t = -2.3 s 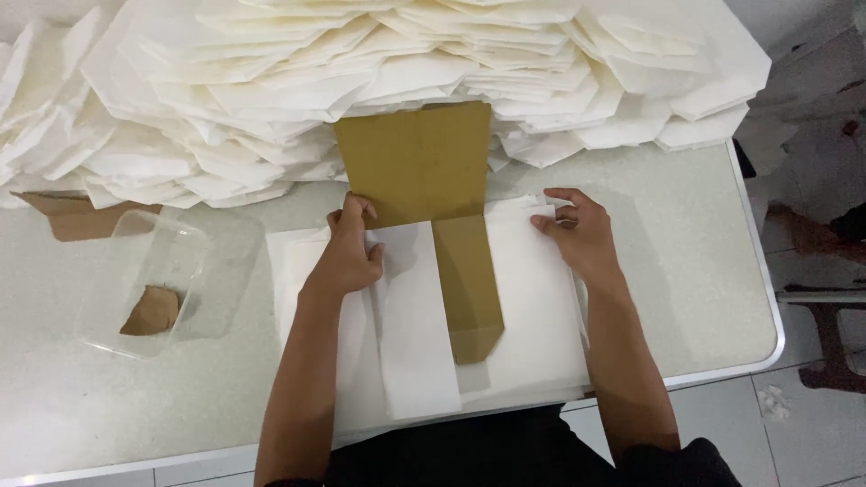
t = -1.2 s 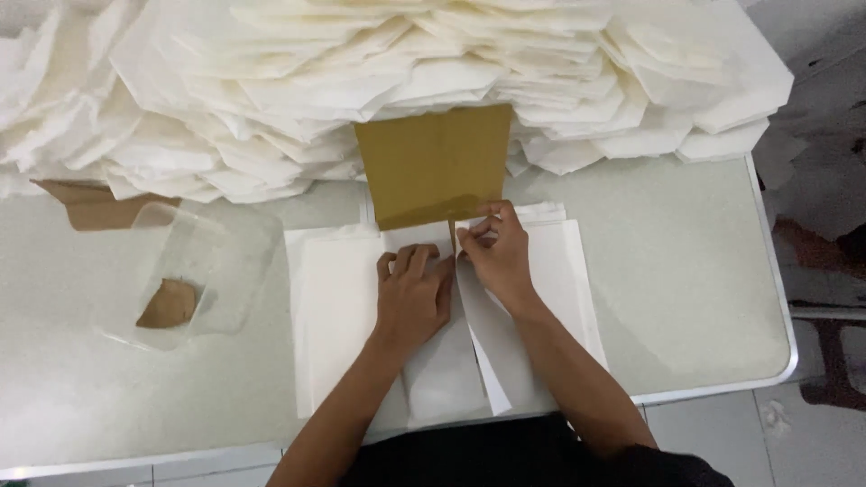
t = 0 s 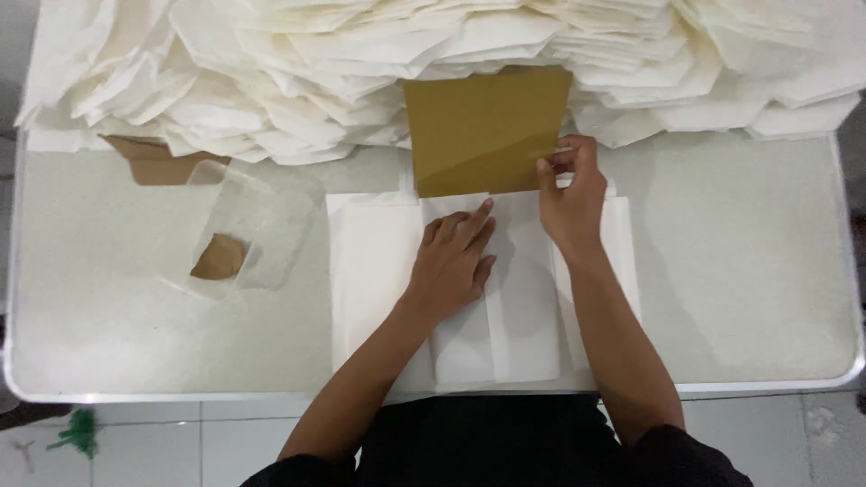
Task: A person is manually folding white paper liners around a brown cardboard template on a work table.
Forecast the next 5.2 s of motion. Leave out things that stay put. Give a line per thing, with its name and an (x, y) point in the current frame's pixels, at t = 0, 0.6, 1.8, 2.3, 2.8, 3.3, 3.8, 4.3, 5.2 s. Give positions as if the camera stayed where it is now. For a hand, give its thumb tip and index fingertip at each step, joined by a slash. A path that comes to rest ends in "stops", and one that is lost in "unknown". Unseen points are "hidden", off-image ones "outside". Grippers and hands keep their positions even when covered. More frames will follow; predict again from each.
brown cardboard folding template: (484, 143) (484, 143) (484, 143) (484, 143) (484, 143) (484, 143) (484, 143) (494, 170) (489, 236)
white paper liner sheet: (492, 288) (491, 285) (492, 290) (493, 293) (493, 291) (492, 292) (490, 292) (491, 290) (491, 347)
left hand: (490, 257)/(492, 222) (489, 246)/(493, 224) (490, 239)/(513, 216) (489, 245)/(507, 222) (425, 205)/(408, 191) (446, 326)/(415, 230) (466, 327)/(448, 267) (440, 238)/(416, 171) (466, 281)/(438, 241)
right hand: (546, 160)/(560, 145) (530, 233)/(526, 218) (548, 320)/(574, 303) (526, 324)/(538, 278) (485, 241)/(480, 217) (485, 240)/(480, 216) (486, 239)/(481, 218) (517, 215)/(563, 175) (525, 238)/(556, 201)

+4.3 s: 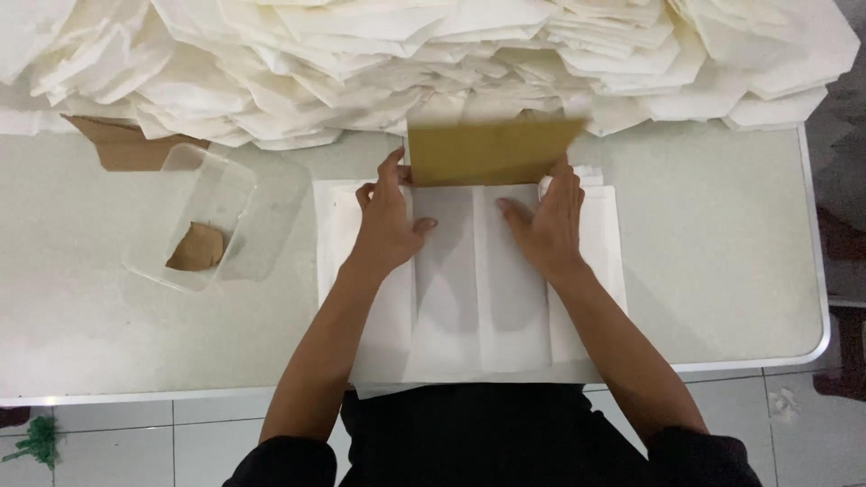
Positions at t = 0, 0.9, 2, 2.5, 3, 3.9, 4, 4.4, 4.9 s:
brown cardboard folding template: (487, 154) (481, 223) (481, 291) (478, 292) (471, 296) stops
white paper liner sheet: (480, 279) (482, 334) (509, 160) (468, 176) (465, 179) (461, 175) (460, 174) (454, 175) (464, 179)
left hand: (429, 227)/(405, 158) (456, 270)/(427, 230) (391, 207)/(420, 215) (400, 152)/(399, 155) (381, 163)/(399, 183) (442, 204)/(419, 179) (441, 197)/(416, 173) (441, 197)/(410, 174) (450, 196)/(411, 165)
right hand: (505, 204)/(551, 164) (515, 225)/(544, 189) (390, 339)/(406, 312) (405, 343)/(419, 326) (399, 343)/(406, 326) (495, 199)/(509, 189) (495, 197)/(510, 188) (494, 193)/(505, 185) (501, 197)/(515, 196)

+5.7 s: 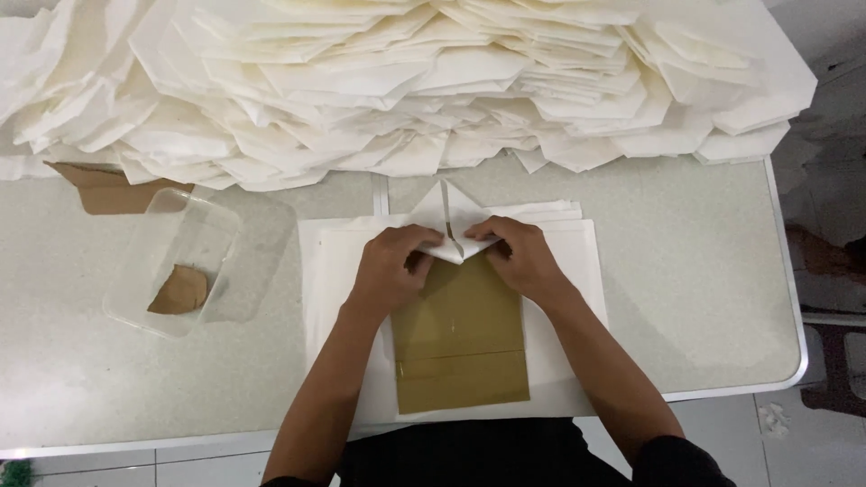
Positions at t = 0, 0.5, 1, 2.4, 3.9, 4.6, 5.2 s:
white paper liner sheet: (451, 225) (453, 235) (451, 232) (463, 240) (464, 241) (454, 244) (454, 243)
left hand: (430, 253)/(439, 238) (428, 265)/(451, 261) (411, 259)/(431, 246) (462, 243)/(466, 207) (461, 226)/(454, 184) (448, 241)/(432, 199) (437, 234)/(435, 194)
right hand: (490, 248)/(477, 241) (479, 259)/(468, 255) (463, 262)/(447, 246) (448, 329)/(436, 319) (484, 255)/(494, 236) (462, 233)/(434, 195) (462, 234)/(443, 184)

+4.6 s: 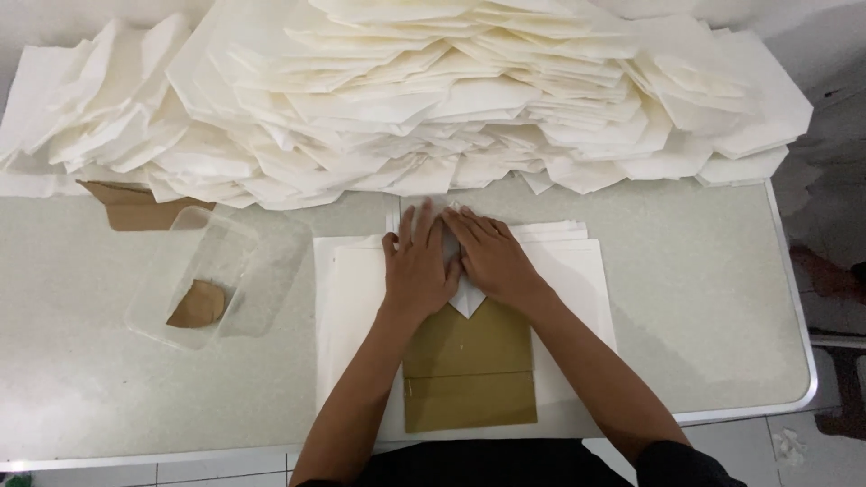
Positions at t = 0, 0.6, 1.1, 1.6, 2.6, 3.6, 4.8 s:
left hand: (456, 260)/(441, 219) (445, 253)/(444, 214) (410, 306)/(410, 265) (454, 347)/(468, 327) (464, 247)/(467, 221) (467, 248)/(472, 223) (442, 244)/(434, 226)
right hand: (469, 252)/(443, 215) (470, 253)/(451, 205) (471, 252)/(451, 206) (470, 251)/(451, 207) (479, 241)/(474, 189) (501, 251)/(525, 214) (481, 276)/(486, 248)

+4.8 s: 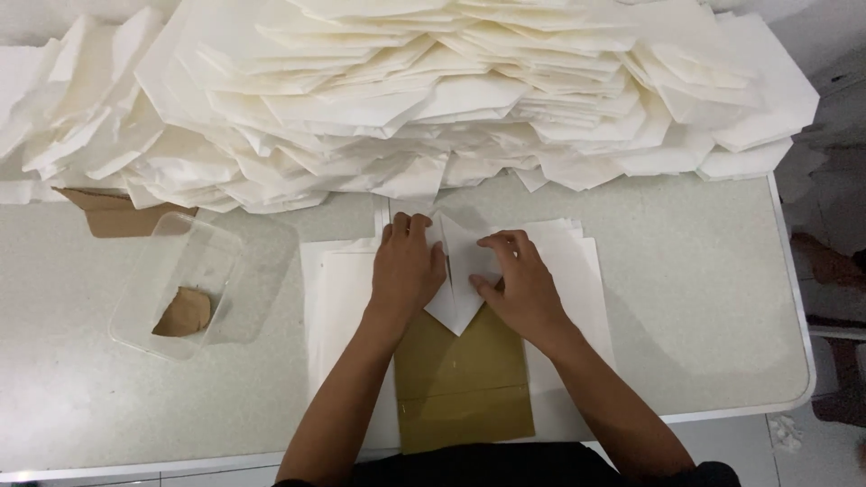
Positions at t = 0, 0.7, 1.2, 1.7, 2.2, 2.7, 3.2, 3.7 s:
white paper liner sheet: (453, 272) (451, 274) (458, 268) (457, 270) (456, 273) (459, 279) (465, 289) (466, 283)
left hand: (434, 245)/(425, 227) (427, 268)/(418, 231) (427, 248)/(431, 246) (423, 240)/(433, 240) (425, 241)/(429, 238) (430, 254)/(435, 249) (436, 264)/(449, 254) (443, 252)/(451, 237)
right hand: (474, 279)/(479, 249) (474, 287)/(475, 249) (481, 284)/(479, 245) (488, 262)/(472, 246) (486, 249)/(479, 231) (482, 251)/(477, 234) (486, 255)/(475, 251) (471, 246)/(484, 247)

